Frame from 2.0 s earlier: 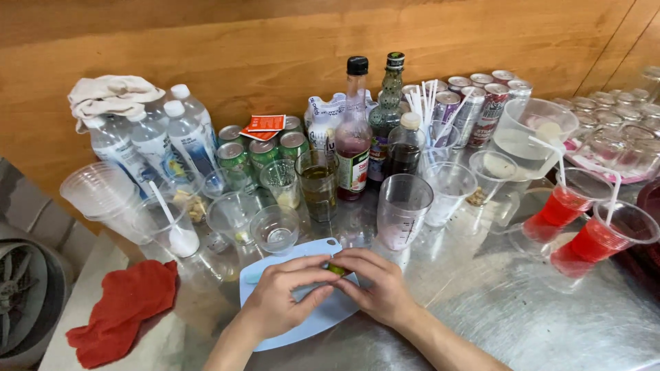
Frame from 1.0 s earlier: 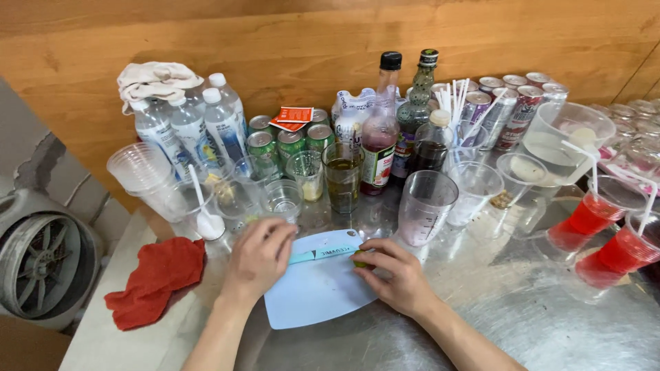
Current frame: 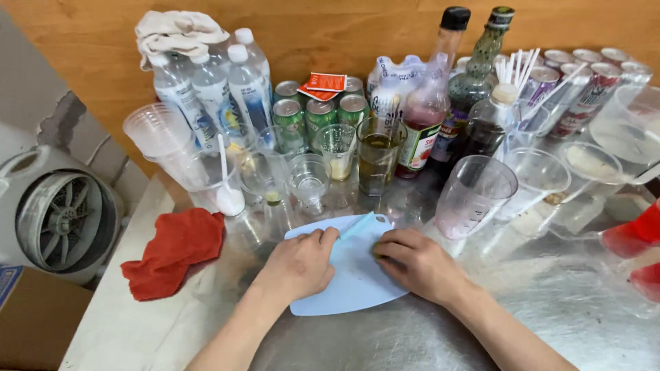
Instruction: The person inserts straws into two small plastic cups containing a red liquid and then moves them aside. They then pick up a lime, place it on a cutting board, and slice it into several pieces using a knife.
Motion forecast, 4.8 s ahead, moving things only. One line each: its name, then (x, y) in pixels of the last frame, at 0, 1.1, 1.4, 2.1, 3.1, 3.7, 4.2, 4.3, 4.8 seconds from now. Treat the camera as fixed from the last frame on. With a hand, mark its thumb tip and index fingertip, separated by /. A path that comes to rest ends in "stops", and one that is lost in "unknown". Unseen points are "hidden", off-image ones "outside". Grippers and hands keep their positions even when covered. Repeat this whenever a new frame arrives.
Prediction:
small green lime: (378, 250) hidden hidden (350, 244) stops
small green lime: (272, 196) (272, 196) (272, 196) (318, 214) hidden (347, 253) (339, 239) (342, 239) (332, 225)
paring knife with teal handle: (341, 236) (355, 255) (349, 246) (337, 269) stops
teal knife sheath: (360, 224) (378, 241) (382, 239) (366, 275) stops
clear plastic cup: (264, 180) (264, 180) (264, 180) (308, 193) (382, 234) (379, 239) (392, 227) (394, 222) (383, 209)
left hand: (322, 263)/(326, 244) (352, 262)/(347, 259) (321, 222)/(312, 197) (311, 235)/(307, 235) (363, 262)/(377, 257) (363, 261)/(347, 249) (354, 253)/(340, 232) (355, 250)/(345, 232) (340, 235)/(340, 217)
right hand: (379, 259)/(372, 252) (390, 244)/(380, 231) (388, 243)/(382, 233) (362, 276)/(360, 247) (387, 246)/(379, 240) (358, 267)/(394, 200) (379, 246)/(413, 195) (381, 248)/(421, 190) (376, 241)/(421, 181)

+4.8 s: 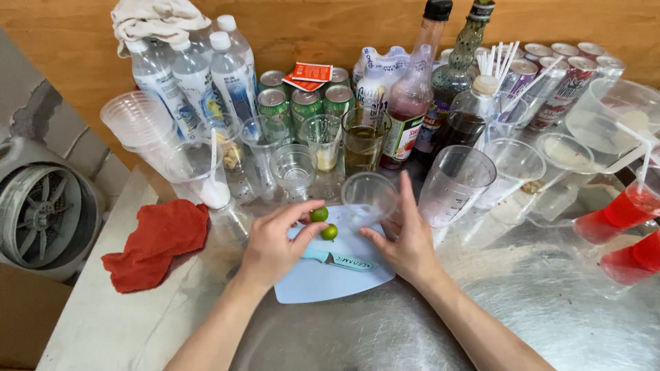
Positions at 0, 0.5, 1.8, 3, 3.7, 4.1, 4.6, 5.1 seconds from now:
small green lime: (319, 214) hidden (304, 228) stops
paring knife with teal handle: (323, 256) (323, 256) (312, 250) (295, 233) (301, 248) (298, 244) stops
teal knife sheath: (353, 263) (353, 263) (345, 239) (378, 220) (363, 110) (398, 176) (401, 195) (404, 211)
clear plastic cup: (369, 199) (352, 194) (352, 194) (352, 194) (352, 194) (352, 194) (339, 189) (253, 182)
left hand: (326, 224)/(326, 206) (322, 239)/(327, 221) (298, 268)/(299, 256) (288, 241)/(278, 238) (305, 250)/(295, 247) (302, 248)/(295, 243) (302, 250)/(298, 242) (305, 248)/(293, 244)
right hand: (362, 231)/(406, 172) (360, 236)/(359, 225) (370, 247)/(369, 233) (400, 213)/(396, 217) (391, 111)/(392, 118) (410, 170)/(420, 182) (358, 212)/(357, 200) (275, 196)/(272, 182)

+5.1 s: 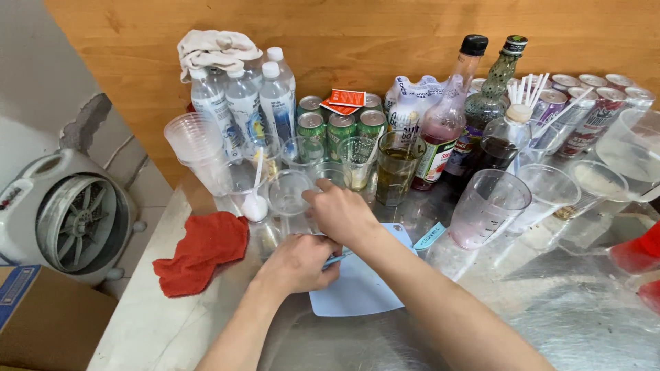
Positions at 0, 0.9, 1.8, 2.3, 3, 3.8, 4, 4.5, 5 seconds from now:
paring knife with teal handle: (338, 258) (359, 249) (371, 248) (375, 252) (378, 252) (381, 248) (375, 255) stops
left hand: (338, 264)/(327, 260) (347, 265)/(356, 246) (360, 268)/(367, 247) (365, 277)/(371, 252) (365, 282)/(373, 255) (373, 271)/(378, 248) (365, 279)/(373, 257) (366, 281)/(373, 261) (367, 285)/(373, 261)
right hand: (312, 212)/(309, 200) (386, 257)/(386, 251) (388, 255)/(389, 247) (386, 257)/(386, 248) (389, 256)/(388, 252) (391, 256)/(389, 256) (391, 253)/(390, 251) (393, 252)/(394, 251) (390, 253)/(389, 240)

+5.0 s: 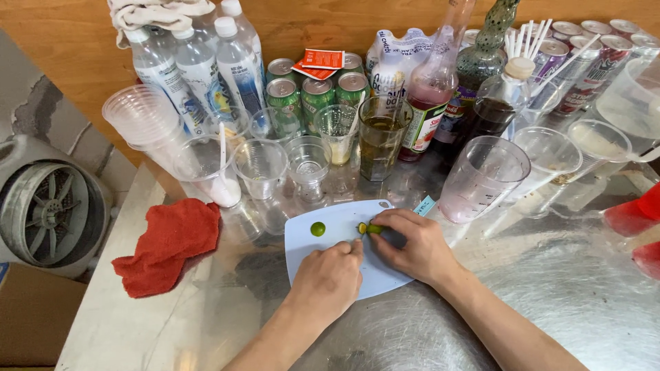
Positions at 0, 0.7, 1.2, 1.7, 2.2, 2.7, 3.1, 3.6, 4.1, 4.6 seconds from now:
left hand: (352, 268)/(357, 243) (347, 266)/(352, 241) (352, 260)/(357, 234) (356, 264)/(361, 237) (355, 259)/(363, 231) (360, 258)/(362, 233) (356, 257)/(362, 234) (355, 258)/(362, 236) (354, 264)/(362, 239) (344, 269)/(353, 245)
right hand: (374, 235)/(373, 221) (388, 233)/(386, 222) (389, 239)/(390, 230) (380, 242)/(385, 234) (380, 240)/(379, 234) (379, 240)/(379, 235) (378, 240)/(379, 234) (378, 239)/(378, 232) (381, 236)/(380, 229) (387, 234)/(383, 223)

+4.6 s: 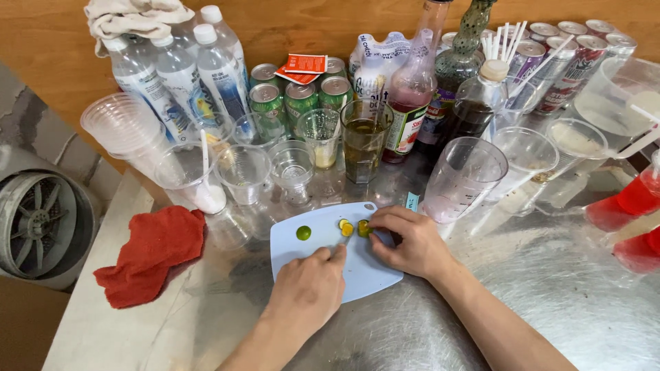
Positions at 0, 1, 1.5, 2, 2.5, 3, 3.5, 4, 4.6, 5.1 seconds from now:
small green lime: (364, 228) (366, 230) (367, 235) (368, 235) (368, 236) (366, 235) (368, 234) (405, 224) (366, 236) (363, 234)
left hand: (331, 272)/(340, 247) (337, 254)/(321, 251) (337, 255)/(321, 250) (336, 255)/(321, 251) (336, 256)/(320, 251) (338, 257)/(322, 252) (336, 257)/(321, 253) (336, 257)/(321, 252) (338, 258)/(323, 254) (346, 263)/(330, 256)
right hand: (372, 236)/(368, 225) (372, 241)/(371, 232) (368, 248)/(363, 228) (372, 246)/(360, 225) (370, 246)/(369, 233) (368, 245)/(371, 236) (370, 245)/(368, 230) (417, 229)/(409, 217) (367, 246)/(367, 234) (363, 244)/(364, 235)

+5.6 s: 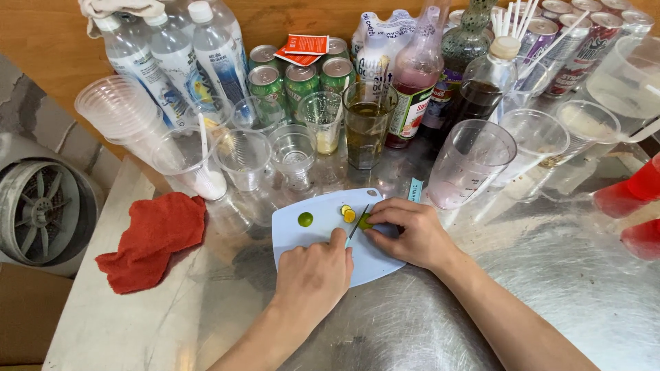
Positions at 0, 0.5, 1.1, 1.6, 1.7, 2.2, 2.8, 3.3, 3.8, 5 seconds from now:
small green lime: (365, 222) (364, 221) (365, 221) (365, 221) (365, 220) (364, 219) (369, 208) (368, 209) (367, 209) (381, 205)
paring knife with teal handle: (351, 234) (354, 231) (356, 225) (357, 225) (358, 222) (358, 221) (361, 216) (360, 217) (359, 222) (343, 213)
left hand: (348, 251)/(333, 246) (349, 248)/(339, 245) (347, 244)/(342, 248) (348, 243)/(342, 245) (346, 241)/(343, 242) (349, 238)/(344, 239) (350, 241)/(352, 215) (347, 246)/(351, 215) (337, 254)/(347, 229) (337, 243)/(334, 209)
right hand: (366, 231)/(367, 223) (368, 228)/(369, 227) (372, 230)/(373, 228) (372, 229)/(375, 228) (372, 229)/(377, 229) (370, 230)/(376, 230) (374, 218)/(372, 210) (373, 218)/(372, 215) (372, 217)/(372, 214) (377, 216)/(381, 200)

